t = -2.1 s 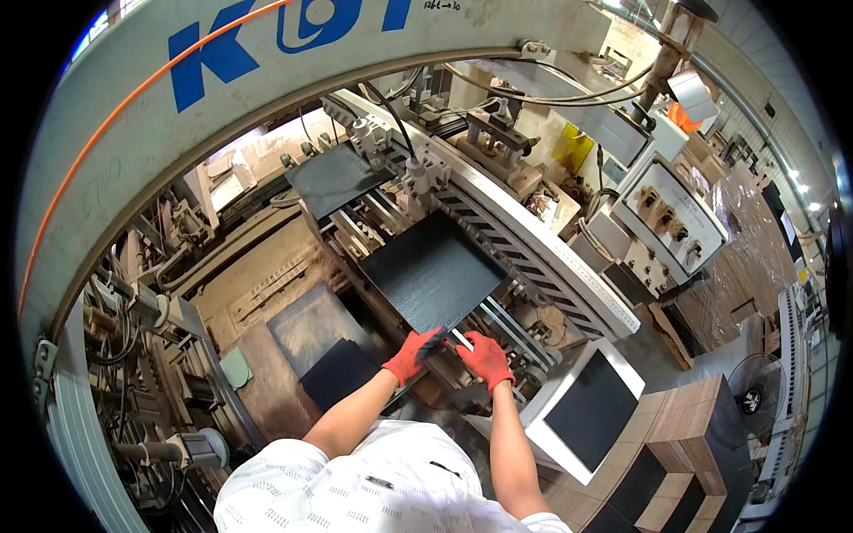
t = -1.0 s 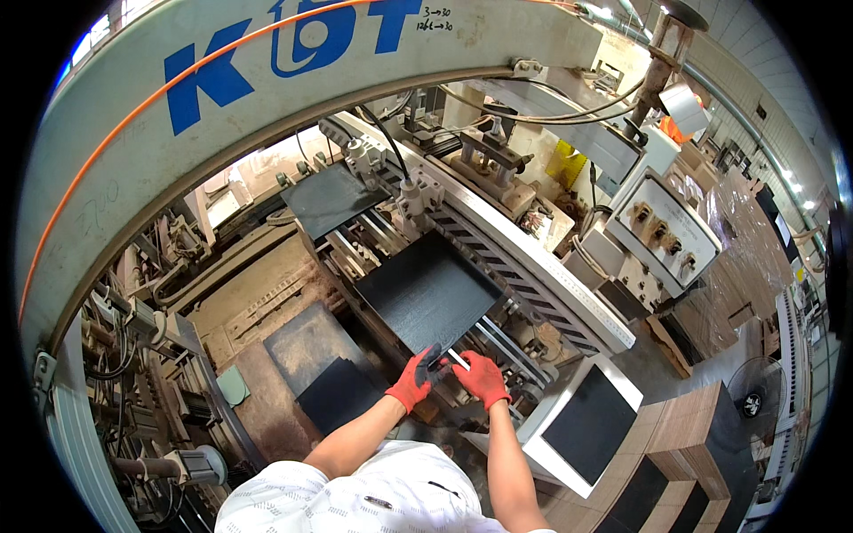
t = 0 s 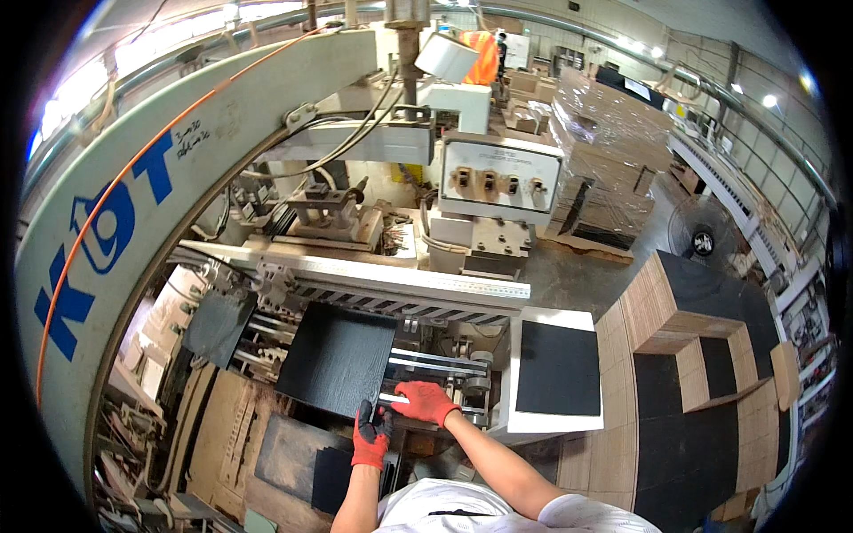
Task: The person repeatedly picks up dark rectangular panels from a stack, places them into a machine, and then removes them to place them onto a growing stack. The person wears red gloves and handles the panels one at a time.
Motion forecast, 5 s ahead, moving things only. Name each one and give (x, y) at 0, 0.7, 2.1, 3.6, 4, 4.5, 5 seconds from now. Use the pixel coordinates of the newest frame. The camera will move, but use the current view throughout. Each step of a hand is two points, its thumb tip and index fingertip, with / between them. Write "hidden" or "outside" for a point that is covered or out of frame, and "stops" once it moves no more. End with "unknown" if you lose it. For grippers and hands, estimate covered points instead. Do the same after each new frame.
dark wood-grain rectangular panel: (337, 360) (339, 358) (558, 400) (565, 373) stops
left hand: (364, 405)/(369, 404) (321, 410)/(301, 391) (494, 425)/(495, 392) (514, 413)/(503, 402) (514, 414)/(503, 403) (514, 413)/(501, 399) (515, 420)/(502, 402)
right hand: (395, 406)/(400, 393) (386, 396)/(396, 392) (552, 447)/(559, 436) (590, 420)/(596, 416) (596, 420)/(597, 416) stops

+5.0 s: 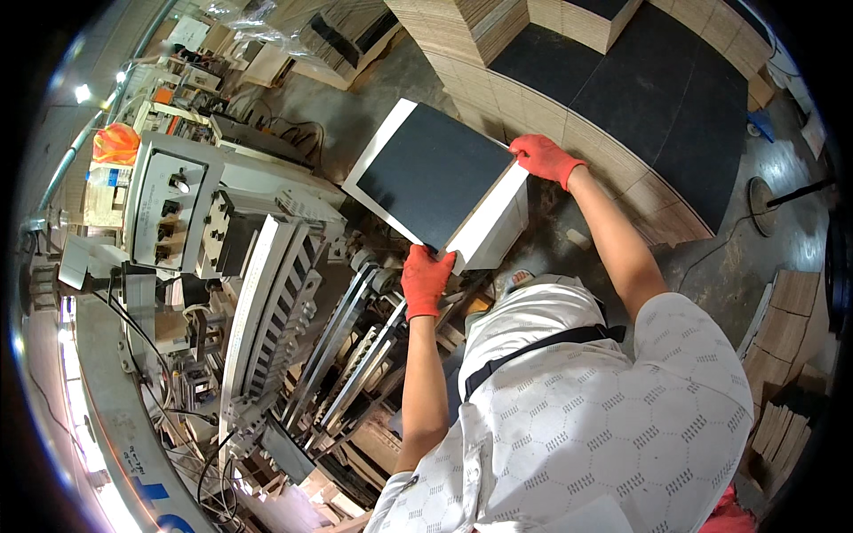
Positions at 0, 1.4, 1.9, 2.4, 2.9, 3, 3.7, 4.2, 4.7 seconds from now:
left hand: (452, 255)/(429, 255) (453, 255)/(434, 257) (452, 255)/(434, 259) (453, 255)/(434, 259) (408, 318)/(388, 312) (394, 348)/(376, 345) (393, 362)/(382, 356) (388, 357)/(387, 364) (395, 345)/(388, 339)
right hand: (519, 156)/(514, 152) (518, 157)/(517, 151) (520, 157)/(517, 151) (521, 158)/(517, 151) (514, 179)/(509, 163) (475, 212)/(469, 198) (371, 357)/(375, 353) stops

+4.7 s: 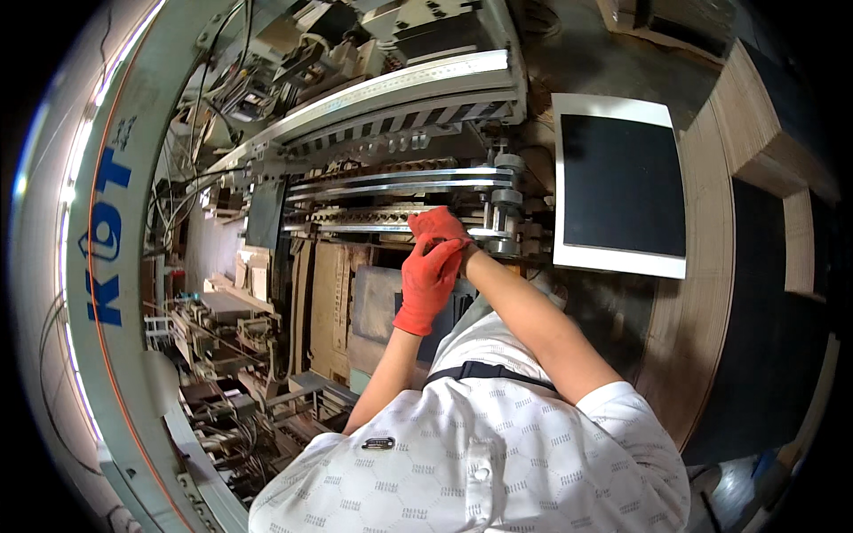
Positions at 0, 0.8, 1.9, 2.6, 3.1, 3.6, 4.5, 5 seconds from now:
dark wood-grain rectangular panel: (437, 333) (437, 333) (437, 333) (437, 333) (417, 331) (377, 329) (370, 207) (373, 200)
left hand: (459, 254)/(460, 244) (498, 231)/(484, 223) (475, 362)/(459, 366) (447, 355)/(429, 362) (423, 363)/(435, 357) (410, 375)/(405, 367) (375, 246)/(377, 247) (371, 237)/(379, 231)
right hand: (416, 234)/(420, 230) (438, 224)/(440, 215) (454, 226)/(455, 213) (469, 208)/(466, 197) (465, 213)/(471, 200) (441, 241)/(450, 216) (407, 214)/(427, 218) (405, 200)/(426, 208)

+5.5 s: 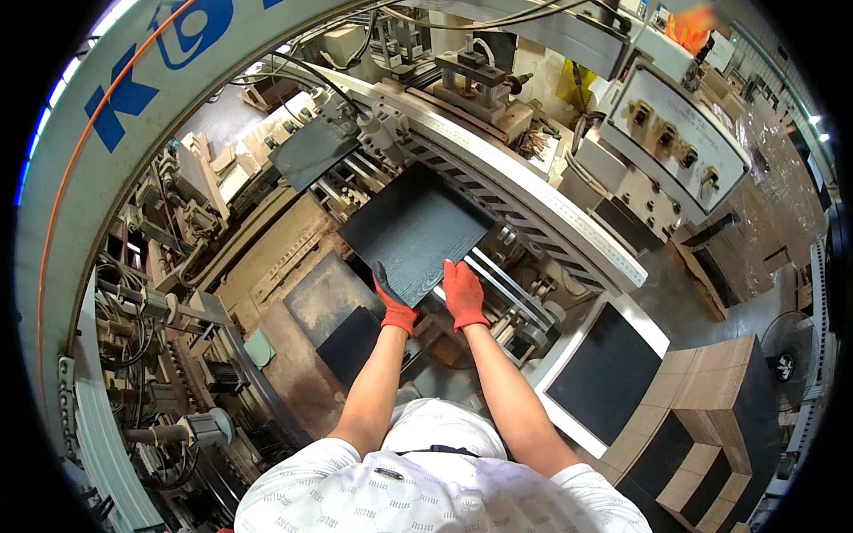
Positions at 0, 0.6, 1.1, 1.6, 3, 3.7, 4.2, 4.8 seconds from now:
dark wood-grain rectangular panel: (416, 232) (415, 227) (415, 227) (412, 232) (417, 235) (418, 231) (428, 285) (459, 317)
left hand: (376, 264)/(396, 251) (368, 257)/(391, 243) (371, 256)/(391, 241) (371, 257)/(391, 241) (402, 272)/(411, 287) (403, 275)/(409, 289) (397, 353)/(398, 331) (395, 360)/(403, 352)
right hand: (446, 262)/(453, 276) (428, 294)/(443, 291) (446, 304)/(441, 273) (448, 306)/(444, 276) (461, 308)/(465, 293) (459, 305)/(461, 294) (453, 365)/(446, 361) (476, 374)/(468, 364)

